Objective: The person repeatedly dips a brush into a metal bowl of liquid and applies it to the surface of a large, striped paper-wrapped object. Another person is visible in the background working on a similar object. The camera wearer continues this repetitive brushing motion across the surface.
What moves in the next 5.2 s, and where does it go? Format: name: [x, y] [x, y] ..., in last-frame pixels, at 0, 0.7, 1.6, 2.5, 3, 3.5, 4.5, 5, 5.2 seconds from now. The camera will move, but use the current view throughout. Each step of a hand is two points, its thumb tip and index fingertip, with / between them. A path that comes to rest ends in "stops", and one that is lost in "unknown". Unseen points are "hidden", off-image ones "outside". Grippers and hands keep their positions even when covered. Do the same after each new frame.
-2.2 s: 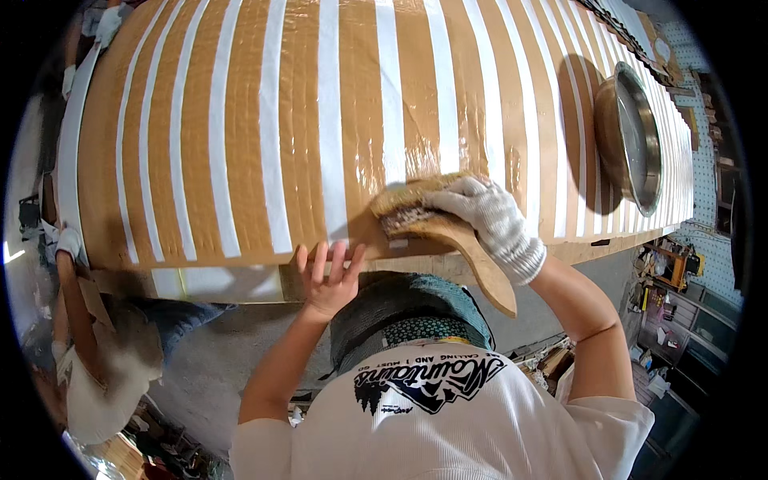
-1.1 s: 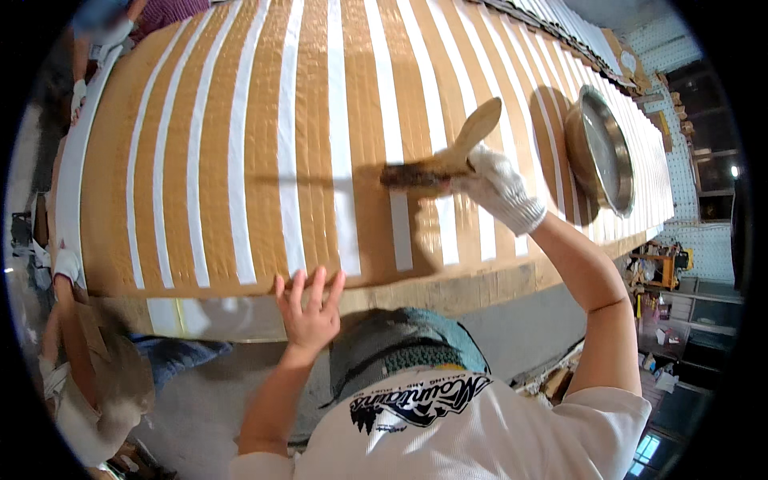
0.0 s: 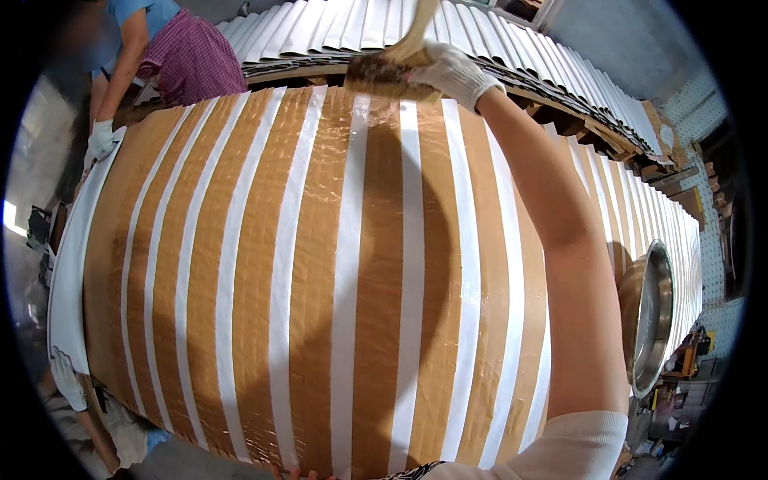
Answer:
wide wooden-handled brush: [394, 65] [371, 71] [435, 58] [386, 42] [331, 100] [520, 139] [549, 200] [301, 210] [555, 284]
left hand: [316, 471]/[328, 467] [320, 475]/[327, 470] [314, 474]/[325, 468] [328, 471]/[344, 466] [334, 469]/[342, 466] [338, 464]/[339, 458] [346, 458]/[347, 458] [337, 454]/[337, 456] [337, 452]/[340, 457]
right hand: [416, 77]/[417, 59] [379, 80]/[385, 61] [444, 71]/[442, 57] [379, 48]/[390, 47] [324, 97]/[339, 96] [516, 113]/[532, 117] [556, 182]/[554, 189] [284, 223]/[306, 216] [567, 273]/[570, 260]

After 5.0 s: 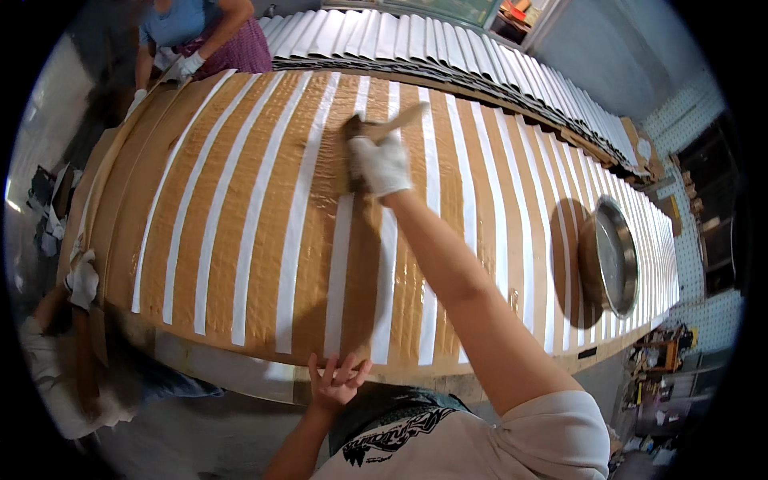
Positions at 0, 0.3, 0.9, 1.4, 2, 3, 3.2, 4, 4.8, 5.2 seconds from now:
wide wooden-handled brush: [365, 137] [526, 212] [309, 173] [544, 264] [383, 245] [367, 308] [488, 319] [482, 360] [486, 358] [506, 360]
left hand: [363, 368]/[367, 360] [362, 366]/[370, 361] [358, 363]/[368, 357] [357, 361]/[370, 358] [347, 365]/[362, 357] [282, 369]/[278, 343] [277, 369]/[275, 343] [277, 364]/[272, 338] [275, 352]/[264, 330] [281, 360]/[272, 335]
right hand: [356, 141]/[364, 145] [533, 200]/[535, 195] [308, 178]/[322, 159] [553, 253]/[560, 246] [376, 250]/[384, 227] [360, 314]/[367, 289] [487, 319]/[503, 300] [490, 366]/[485, 350] [499, 358]/[493, 346] [517, 365]/[511, 353]

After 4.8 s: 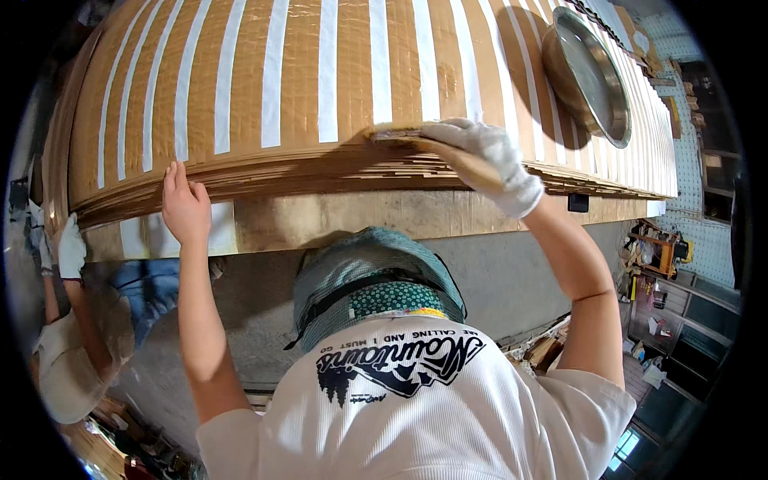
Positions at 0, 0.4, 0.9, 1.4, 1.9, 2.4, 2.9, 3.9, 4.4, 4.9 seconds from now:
wide wooden-handled brush: [418, 139] [440, 135] [213, 85] [252, 92] [281, 153] [296, 6] [178, 25] outside outside outside
left hand: [190, 181]/[178, 162] [197, 188]/[183, 161] [198, 187]/[188, 162] [195, 191]/[186, 166] [198, 193]/[190, 167] [196, 200]/[189, 175] [201, 219]/[193, 197] [196, 216]/[187, 195] [203, 212]/[194, 192] [200, 205]/[193, 185]
right hand: [436, 141]/[423, 122] [457, 142]/[445, 126] [214, 98]/[223, 72] [280, 96]/[257, 76] [310, 164]/[276, 137] outside [177, 19]/[186, 16] outside outside outside

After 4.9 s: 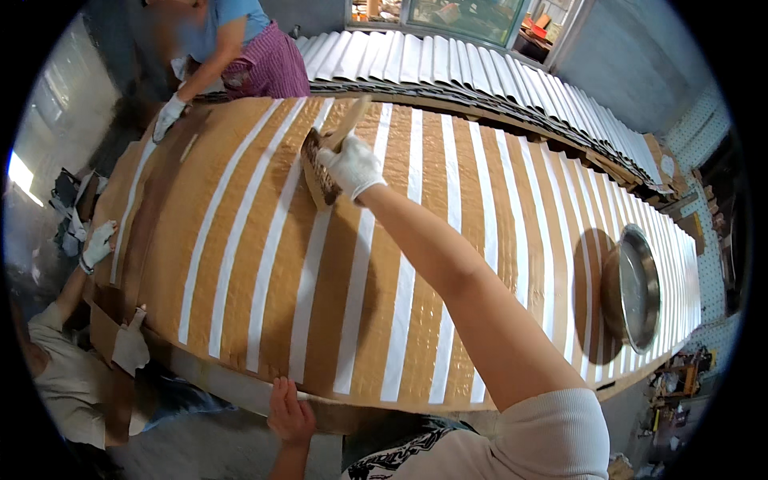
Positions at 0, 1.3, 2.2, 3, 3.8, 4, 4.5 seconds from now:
wide wooden-handled brush: [324, 156] [523, 240] [281, 242] [468, 300] [568, 370] [591, 394] [575, 471]
left hand: [292, 400]/[288, 383] [293, 395]/[290, 377] [311, 386]/[307, 372] [301, 410]/[294, 384] [300, 394]/[288, 374] [370, 415]/[375, 399] [490, 470]/[506, 461]
right hand: [323, 152]/[340, 149] [531, 237]/[532, 234] [285, 235]/[291, 219] [473, 299]/[476, 284] [588, 371]/[580, 357] [611, 401]/[602, 389] [581, 476]/[574, 478]

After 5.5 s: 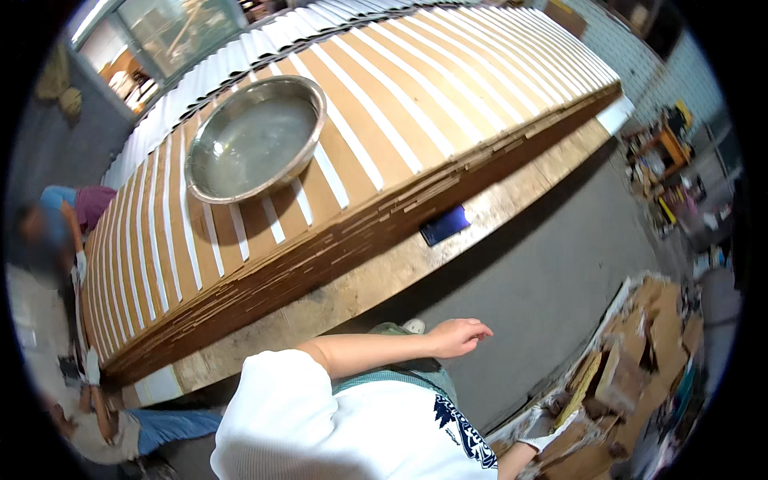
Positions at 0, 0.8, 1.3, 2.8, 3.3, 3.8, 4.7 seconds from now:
wide wooden-handled brush: [574, 398] [513, 125] [420, 83] [418, 38] [531, 37] [544, 53] [526, 48]
large metal bowl: [256, 139] [256, 139] [256, 139] [356, 70] [492, 42] [504, 50] [504, 45]
left hand: [472, 340]/[486, 333] [406, 238]/[398, 231] [281, 228]/[279, 222] [207, 104]/[235, 103] [391, 41]/[405, 49] [436, 46]/[444, 53] [442, 148]/[438, 147]
right hand: [574, 403]/[574, 394] [520, 120]/[498, 121] [425, 75]/[407, 80] [438, 22]/[420, 26] [543, 25]/[529, 25] [553, 40]/[542, 42] [530, 33]/[526, 37]

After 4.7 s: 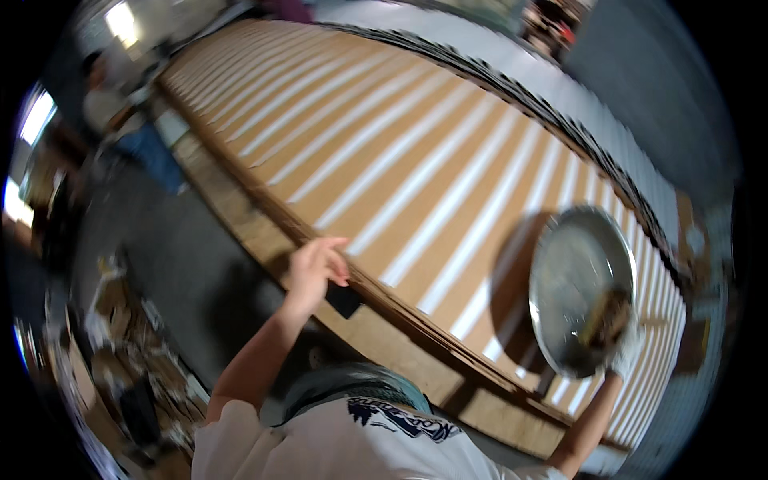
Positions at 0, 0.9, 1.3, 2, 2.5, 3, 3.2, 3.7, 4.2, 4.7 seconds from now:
wide wooden-handled brush: [612, 319] [524, 109] [328, 84] [261, 80] [259, 75] [321, 32] [297, 44] [228, 86] [234, 86] [243, 75]
left hand: [326, 241]/[343, 242] [155, 336]/[165, 330] [133, 279]/[139, 287] [182, 151]/[189, 138] [204, 152]/[211, 139] [203, 159]/[207, 143] [203, 157]/[206, 144] [197, 147]/[204, 133] [192, 128]/[199, 115] [191, 135]/[200, 122]
right hand: [633, 314]/[628, 313] [540, 115]/[530, 109] [341, 68]/[339, 71] [261, 66]/[273, 66] [258, 80]/[264, 74] [319, 37]/[325, 32] [297, 49]/[302, 41] [226, 92]/[227, 84] [230, 95]/[238, 90] [241, 78]/[248, 75]

